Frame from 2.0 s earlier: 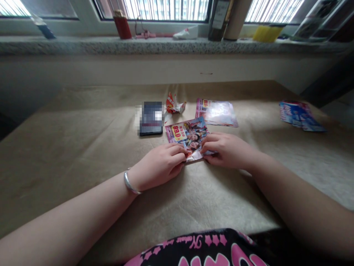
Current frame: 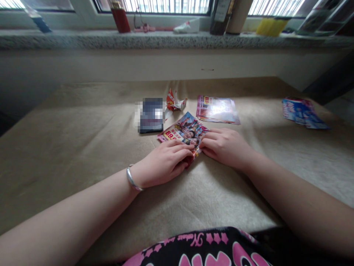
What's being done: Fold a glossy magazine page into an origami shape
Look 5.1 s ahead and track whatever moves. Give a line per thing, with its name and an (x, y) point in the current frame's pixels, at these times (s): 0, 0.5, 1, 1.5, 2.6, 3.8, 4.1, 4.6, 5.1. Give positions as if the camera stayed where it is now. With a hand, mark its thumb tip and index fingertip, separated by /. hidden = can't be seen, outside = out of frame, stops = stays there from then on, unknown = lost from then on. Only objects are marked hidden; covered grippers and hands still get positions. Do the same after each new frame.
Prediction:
left hand: (189, 163)/(195, 158) (190, 165)/(198, 160) (190, 167)/(198, 158) (189, 165)/(198, 161) (189, 166)/(196, 159) (189, 165)/(197, 157) (188, 163)/(197, 157) (187, 161)/(196, 143) (185, 163)/(201, 152)
right hand: (201, 147)/(203, 148) (201, 147)/(201, 147) (199, 148)/(200, 148) (201, 147)/(200, 148) (198, 148)/(201, 147) (202, 141)/(203, 142) (201, 139)/(203, 138) (201, 136)/(205, 138) (201, 136)/(204, 137)

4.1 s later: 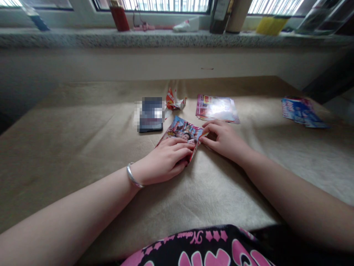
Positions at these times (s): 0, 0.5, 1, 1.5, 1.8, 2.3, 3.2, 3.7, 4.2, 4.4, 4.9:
colorful glossy magazine page: (184, 136) (184, 136) (185, 136) (185, 137) (186, 136) (187, 134) (190, 154) (190, 153) (189, 154) (185, 155) (185, 151)
left hand: (188, 162)/(196, 156) (187, 159)/(196, 141) (185, 162)/(200, 150) (191, 164)/(198, 153) (190, 165)/(197, 153) (191, 166)/(196, 145) (187, 161)/(196, 142) (186, 161)/(192, 142) (189, 163)/(194, 144) (186, 149)/(189, 147) (189, 162)/(194, 144)
right hand: (201, 138)/(202, 137) (201, 134)/(204, 137) (201, 134)/(203, 135) (201, 142)/(202, 143) (201, 144)/(202, 146) (201, 140)/(200, 131) (198, 153)/(198, 153) (197, 157)/(196, 154) (197, 152)/(194, 152) (194, 153)/(193, 150) (195, 146)/(194, 147)

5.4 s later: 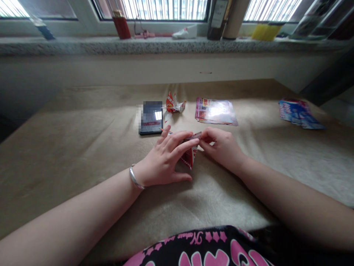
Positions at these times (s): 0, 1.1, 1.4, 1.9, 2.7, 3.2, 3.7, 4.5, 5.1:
colorful glossy magazine page: (187, 153) (181, 139) (185, 142) (189, 136) (190, 137) (190, 137) (190, 137) (189, 140) (189, 145)
left hand: (192, 177)/(198, 141) (183, 147)/(183, 137) (182, 146)/(185, 136) (184, 148)/(185, 142) (182, 145)/(179, 146) (183, 145)/(179, 147) (183, 146)/(180, 146) (186, 150)/(186, 150) (187, 152)/(185, 156)
right hand: (197, 140)/(200, 143) (193, 153)/(189, 145) (198, 143)/(193, 141) (200, 142)/(196, 141) (201, 143)/(199, 142) (201, 144)/(201, 146) (201, 146)/(201, 148) (196, 152)/(194, 153) (194, 153)/(191, 154)

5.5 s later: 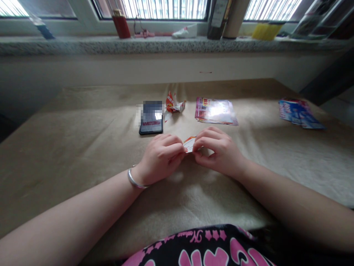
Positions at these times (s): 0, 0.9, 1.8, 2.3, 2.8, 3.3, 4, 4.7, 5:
colorful glossy magazine page: (189, 145) (190, 142) (189, 142) (188, 139) (187, 136) (185, 136) (188, 140) (190, 143) (191, 143)
left hand: (186, 152)/(184, 156) (179, 149)/(182, 152) (176, 149)/(178, 151) (174, 143)/(178, 144) (172, 140)/(177, 127) (173, 143)/(176, 129) (173, 143)/(179, 136) (175, 149)/(184, 137) (175, 151)/(185, 139)
right hand: (197, 151)/(195, 153) (201, 146)/(200, 149) (203, 147)/(202, 148) (203, 145)/(205, 148) (203, 144)/(206, 148) (204, 136)/(207, 124) (201, 143)/(203, 146) (203, 148)/(202, 146) (203, 145)/(199, 135)

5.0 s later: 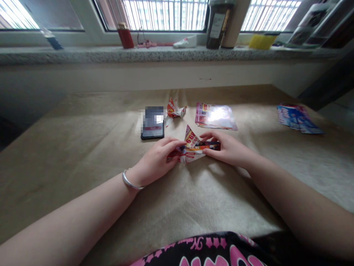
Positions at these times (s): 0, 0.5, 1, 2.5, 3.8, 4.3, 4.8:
left hand: (176, 156)/(186, 145) (179, 158)/(188, 150) (183, 160)/(191, 153) (181, 157)/(189, 148) (183, 159)/(187, 138) (178, 161)/(186, 136) (182, 156)/(178, 131)
right hand: (204, 151)/(199, 140) (203, 153)/(200, 147) (204, 150)/(200, 148) (202, 145)/(204, 133) (204, 148)/(199, 140) (200, 147)/(199, 143) (200, 141)/(199, 139)

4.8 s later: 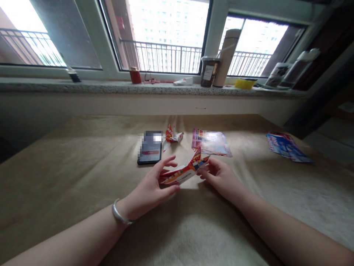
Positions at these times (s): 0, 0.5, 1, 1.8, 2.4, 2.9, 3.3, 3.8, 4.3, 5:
colorful glossy magazine page: (185, 172) (185, 169) (184, 168) (186, 163) (187, 162) (187, 169) (187, 177) (188, 178) stops
left hand: (178, 186)/(176, 159) (176, 178)/(178, 165) (176, 178)/(177, 171) (174, 167)/(173, 164) (180, 170)/(179, 162) (184, 179)/(190, 169) (187, 191)/(192, 179) (188, 194)/(194, 178) (188, 194)/(193, 180) (186, 198)/(193, 182)
right hand: (196, 170)/(196, 168) (197, 170)/(197, 165) (196, 168)/(193, 166) (197, 166)/(200, 170) (203, 164)/(208, 145) (199, 169)/(194, 162) (197, 178)/(191, 174) (196, 182)/(193, 178) (201, 182)/(194, 178) (199, 177)/(194, 177)

